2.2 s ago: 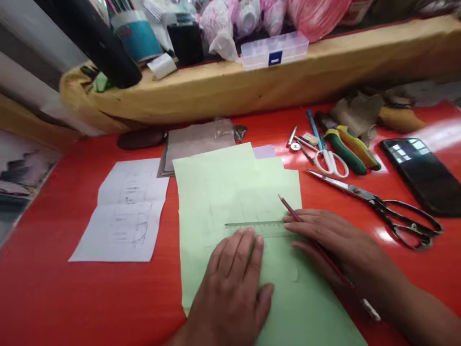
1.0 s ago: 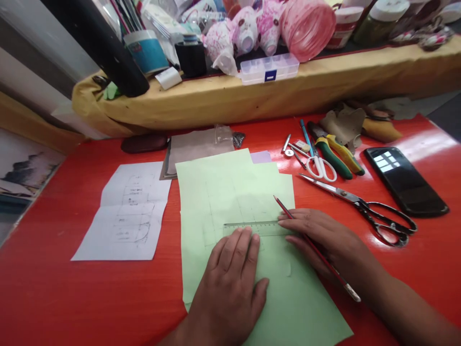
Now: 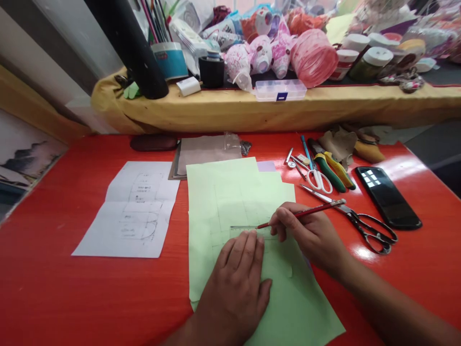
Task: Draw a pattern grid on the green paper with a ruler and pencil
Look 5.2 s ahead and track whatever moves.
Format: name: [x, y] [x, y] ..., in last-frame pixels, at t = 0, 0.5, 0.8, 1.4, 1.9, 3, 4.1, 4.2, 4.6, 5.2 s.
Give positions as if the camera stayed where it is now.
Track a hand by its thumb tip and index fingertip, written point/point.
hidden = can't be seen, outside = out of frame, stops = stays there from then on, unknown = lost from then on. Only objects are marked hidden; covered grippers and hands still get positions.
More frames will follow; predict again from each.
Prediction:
red pencil: [302, 213] [292, 212] [291, 212] [289, 212] [300, 210] [322, 244] [302, 236] [301, 236] [302, 230] [296, 232]
left hand: [271, 274]/[264, 239] [271, 274]/[264, 239] [271, 274]/[264, 239] [271, 274]/[264, 239] [270, 272]/[264, 239] [268, 275]/[267, 244] [268, 277]/[270, 250] [268, 276]/[270, 249] [268, 276]/[266, 245] [269, 275]/[264, 241]
right hand: [275, 208]/[271, 228] [268, 206]/[266, 227] [267, 205]/[264, 225] [266, 206]/[266, 229] [274, 204]/[276, 228] [301, 234]/[283, 225] [290, 239]/[277, 229] [290, 239]/[276, 229] [290, 231]/[277, 221] [286, 231]/[272, 226]

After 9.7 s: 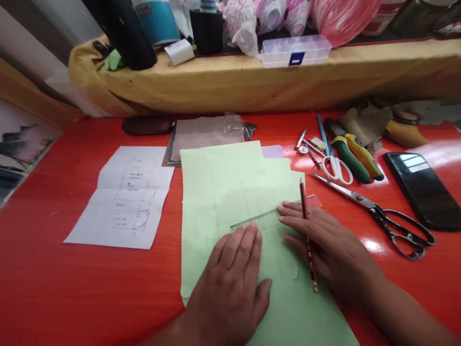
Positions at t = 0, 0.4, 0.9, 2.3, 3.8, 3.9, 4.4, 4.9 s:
red pencil: [308, 234] [309, 234] [308, 234] [308, 234] [361, 260] [370, 265] [348, 245] [307, 214]
clear plastic ruler: [274, 217] [274, 217] [274, 217] [274, 216] [275, 229] [275, 229] [270, 223] [269, 222]
right hand: [291, 233]/[277, 222] [291, 233]/[278, 222] [289, 233]/[278, 223] [291, 234]/[277, 223] [321, 239]/[299, 224] [331, 242]/[303, 222] [362, 220]/[293, 227] [276, 207]/[269, 217]

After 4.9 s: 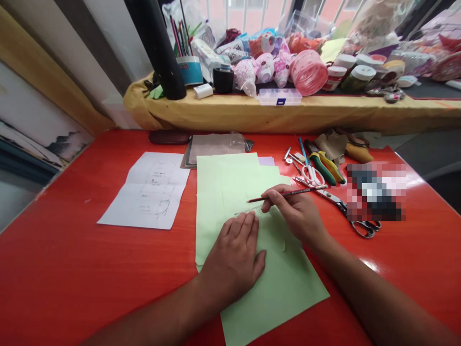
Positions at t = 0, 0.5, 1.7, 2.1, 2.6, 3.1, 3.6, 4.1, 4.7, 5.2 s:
red pencil: [287, 193] [286, 194] [284, 194] [285, 195] [292, 192] [299, 190] [304, 196] [301, 195] stops
clear plastic ruler: [264, 209] [264, 209] [264, 210] [264, 210] [265, 210] [264, 209] [265, 210] [267, 235] [270, 232] [268, 228]
left hand: [264, 248]/[258, 218] [263, 247]/[258, 218] [262, 247]/[259, 217] [262, 247]/[259, 217] [262, 247]/[259, 219] [262, 247]/[259, 219] [265, 248]/[262, 222] [260, 251]/[266, 238] [253, 237]/[257, 231] [249, 233]/[255, 225]
right hand: [268, 189]/[263, 199] [266, 191]/[264, 204] [266, 191]/[263, 206] [265, 191]/[264, 207] [273, 189]/[271, 203] [279, 187]/[279, 202] [285, 188]/[277, 185] [285, 187]/[277, 185] [287, 183]/[280, 182] [285, 184]/[278, 182]

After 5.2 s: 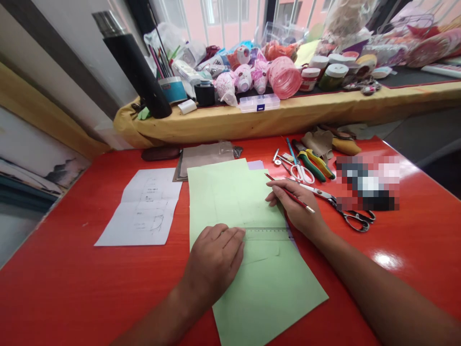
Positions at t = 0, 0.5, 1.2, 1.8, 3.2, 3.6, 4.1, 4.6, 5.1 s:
red pencil: [290, 193] [288, 195] [279, 203] [271, 208] [280, 202] stops
clear plastic ruler: [259, 234] [257, 224] [256, 220] [253, 212] [256, 210] stops
left hand: [240, 240]/[247, 232] [240, 235]/[245, 222] [241, 234]/[245, 221] [241, 233]/[241, 211] stops
right hand: [272, 187]/[267, 186] [272, 188]/[266, 187] [264, 198]/[257, 197] [256, 210]/[250, 202] [264, 197]/[259, 198] stops

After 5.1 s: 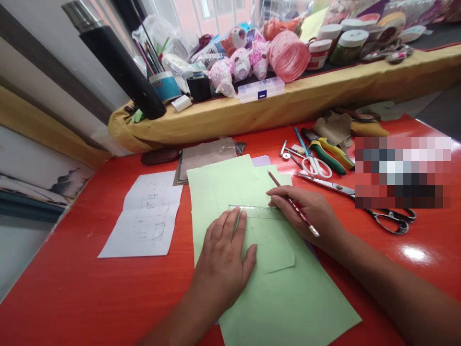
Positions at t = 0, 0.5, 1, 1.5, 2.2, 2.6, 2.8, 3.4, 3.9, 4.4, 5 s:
red pencil: [293, 203] [293, 203] [293, 203] [293, 203] [295, 202] [305, 196] [295, 193] [276, 190] [274, 190] [274, 190] [279, 187]
right hand: [274, 198]/[267, 198] [274, 198]/[267, 198] [274, 198]/[267, 198] [273, 198]/[267, 198] [276, 196]/[268, 194] [279, 189]/[266, 190] [276, 186]/[264, 200] [256, 184]/[254, 199] [253, 185]/[253, 200] [254, 184]/[253, 200] [259, 180]/[256, 194]

